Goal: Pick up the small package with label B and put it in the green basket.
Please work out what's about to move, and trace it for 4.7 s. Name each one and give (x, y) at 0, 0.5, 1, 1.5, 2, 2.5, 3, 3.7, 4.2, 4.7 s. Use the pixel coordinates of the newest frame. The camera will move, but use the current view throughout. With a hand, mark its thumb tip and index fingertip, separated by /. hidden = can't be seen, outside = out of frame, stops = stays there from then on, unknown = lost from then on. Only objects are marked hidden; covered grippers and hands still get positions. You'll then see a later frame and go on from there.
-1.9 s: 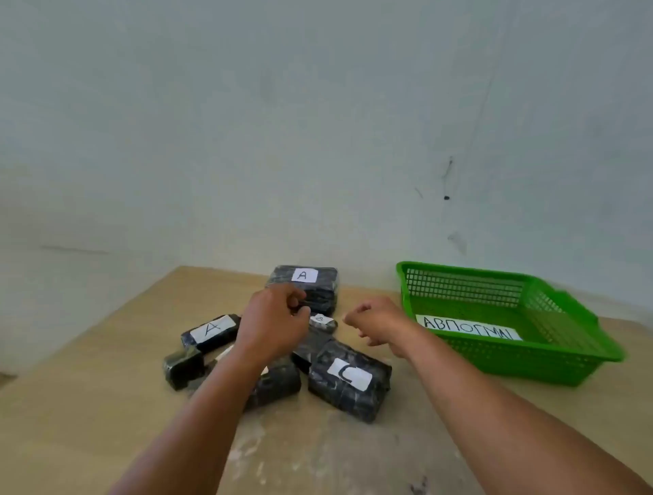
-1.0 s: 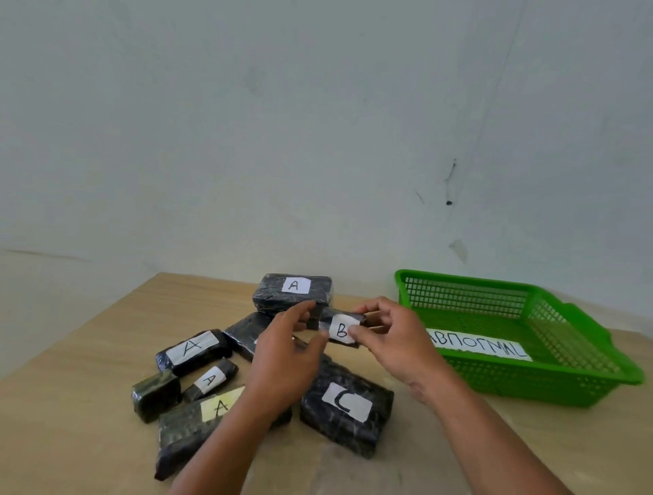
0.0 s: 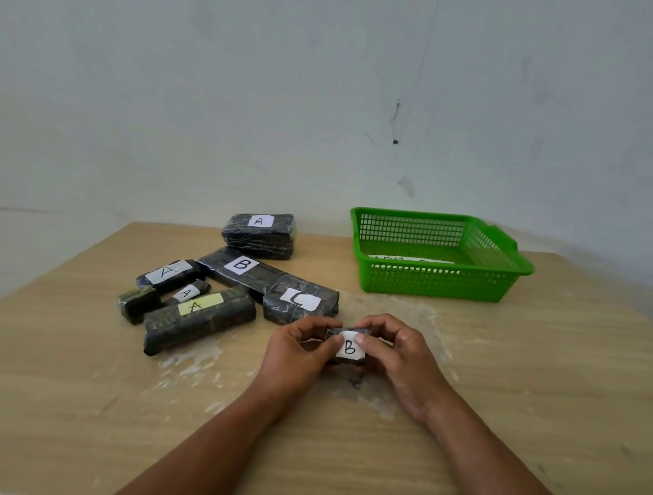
small black package labeled B: (348, 346) (349, 333) (347, 322) (349, 315) (350, 316) (351, 322) (351, 320) (351, 313) (353, 314) (346, 315)
left hand: (342, 340)/(342, 326) (342, 337)/(342, 320) (342, 329)/(342, 312) (349, 331)/(339, 297) (360, 330)/(358, 308) (354, 338)/(363, 316) (348, 337)/(358, 316) (346, 332)/(345, 312) (350, 326)/(345, 309) (356, 338)/(343, 296)
right hand: (354, 339)/(354, 330) (356, 334)/(354, 323) (357, 331)/(355, 311) (359, 326)/(356, 303) (363, 318)/(358, 307) (364, 319)/(361, 316) (358, 326)/(359, 313) (368, 318)/(360, 302) (364, 321)/(362, 307) (364, 326)/(355, 315)

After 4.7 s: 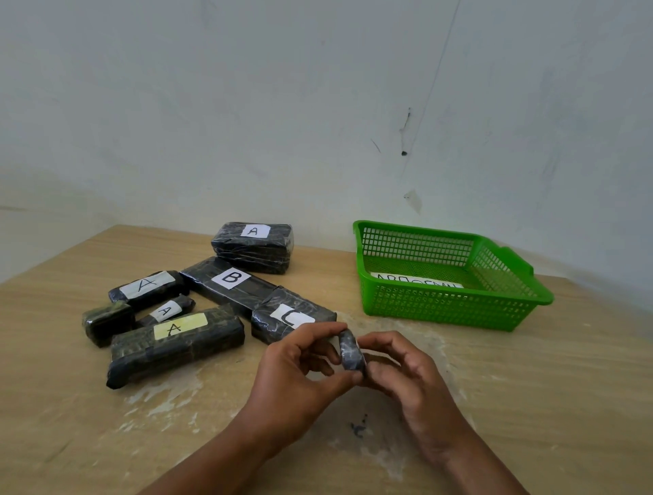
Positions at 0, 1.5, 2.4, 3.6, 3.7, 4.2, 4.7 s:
small black package labeled B: (351, 352) (361, 353) (358, 355) (353, 364) (353, 365) (355, 376) (349, 376)
left hand: (360, 377)/(347, 325) (334, 368)/(358, 346) (348, 364)/(345, 352) (342, 358)/(337, 353) (342, 359)/(335, 361) (351, 377)/(359, 347) (346, 354)/(346, 344)
right hand: (369, 362)/(359, 347) (372, 342)/(377, 336) (370, 369)/(376, 349) (364, 364)/(369, 337) (363, 362)/(367, 339) (369, 354)/(360, 344) (360, 371)/(355, 346)

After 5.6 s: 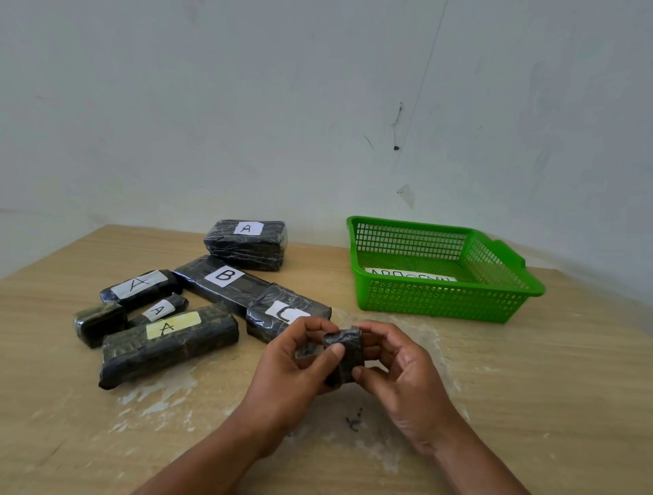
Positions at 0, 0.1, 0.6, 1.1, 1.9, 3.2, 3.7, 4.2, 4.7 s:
left hand: (341, 349)/(341, 331) (343, 346)/(341, 321) (344, 355)/(349, 352) (348, 361)/(348, 354) (347, 357)/(336, 325) (342, 363)/(336, 331) (333, 349)/(326, 343) (324, 340)/(329, 343) (335, 352)/(331, 335)
right hand: (354, 374)/(353, 332) (355, 372)/(353, 333) (358, 350)/(348, 348) (358, 354)/(356, 342) (378, 345)/(357, 330) (365, 359)/(356, 328) (355, 372)/(347, 337) (353, 371)/(348, 337) (358, 363)/(351, 333)

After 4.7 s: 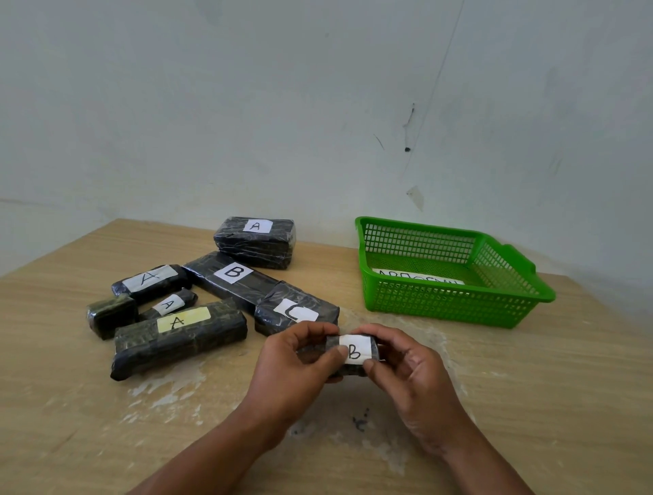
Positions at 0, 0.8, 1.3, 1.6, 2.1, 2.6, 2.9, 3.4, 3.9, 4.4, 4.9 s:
small black package labeled B: (352, 353) (361, 347) (356, 355) (354, 355) (354, 369) (351, 363) (351, 356) (353, 353) (356, 350) (354, 345) (352, 351)
left hand: (343, 351)/(340, 334) (352, 362)/(351, 341) (345, 349)/(351, 331) (342, 346)/(348, 335) (354, 351)/(359, 324) (342, 349)/(357, 335) (352, 372)/(354, 334) (363, 384)/(351, 330) (358, 365)/(352, 329) (355, 346)/(364, 334) (348, 352)/(349, 330)
right hand: (365, 363)/(360, 333) (373, 357)/(365, 339) (369, 336)/(359, 353) (369, 347)/(357, 340) (360, 349)/(359, 341) (362, 365)/(355, 331) (362, 370)/(358, 328) (371, 369)/(359, 327) (371, 360)/(361, 333) (369, 363)/(362, 336) (358, 356)/(357, 354)

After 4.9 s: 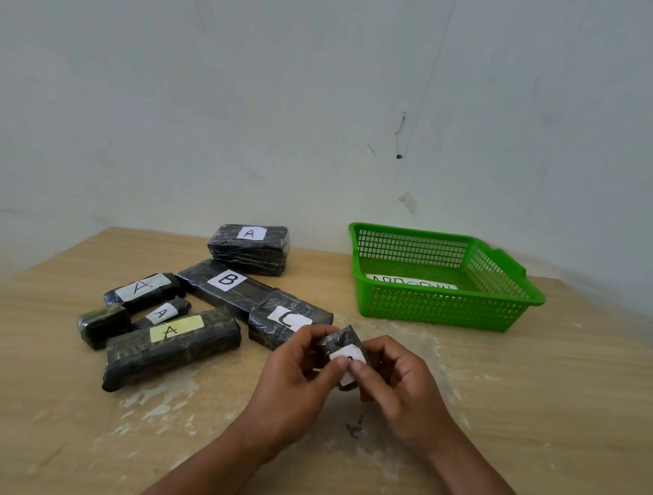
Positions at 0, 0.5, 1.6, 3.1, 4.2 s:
small black package labeled B: (345, 357) (348, 372) (347, 352) (348, 376) (345, 369)
left hand: (342, 359)/(342, 336) (341, 369)/(349, 345) (331, 350)/(339, 334) (343, 360)/(349, 348) (343, 363)/(348, 346)
right hand: (351, 363)/(350, 360) (353, 366)/(351, 363) (360, 361)/(373, 359) (354, 364)/(356, 349) (360, 362)/(353, 354)

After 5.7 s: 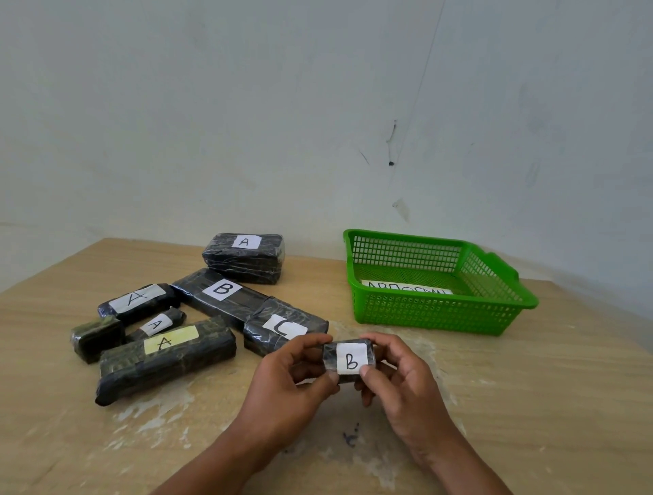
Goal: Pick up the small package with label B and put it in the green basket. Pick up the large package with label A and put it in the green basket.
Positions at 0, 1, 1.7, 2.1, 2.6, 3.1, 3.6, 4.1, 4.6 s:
small black package labeled B: (349, 359) (365, 318) (376, 245) (364, 262) stops
large black package labeled A: (244, 256) (244, 256) (244, 256) (244, 256) (244, 256) (244, 256) (248, 256) (262, 250) (330, 350)
left hand: (330, 378)/(333, 342) (348, 322)/(350, 289) (370, 265)/(362, 244) (373, 259)/(358, 230) (369, 267)/(355, 239) (313, 242)/(303, 237) (232, 243)/(212, 236) (221, 234)/(218, 242) (308, 315)/(305, 316)
right hand: (362, 370)/(357, 344) (370, 346)/(372, 301) (385, 258)/(382, 242) (375, 270)/(369, 263) (373, 273)/(372, 253) (328, 211)/(326, 207) (270, 242)/(276, 252) (286, 233)/(308, 223) (359, 322)/(359, 321)

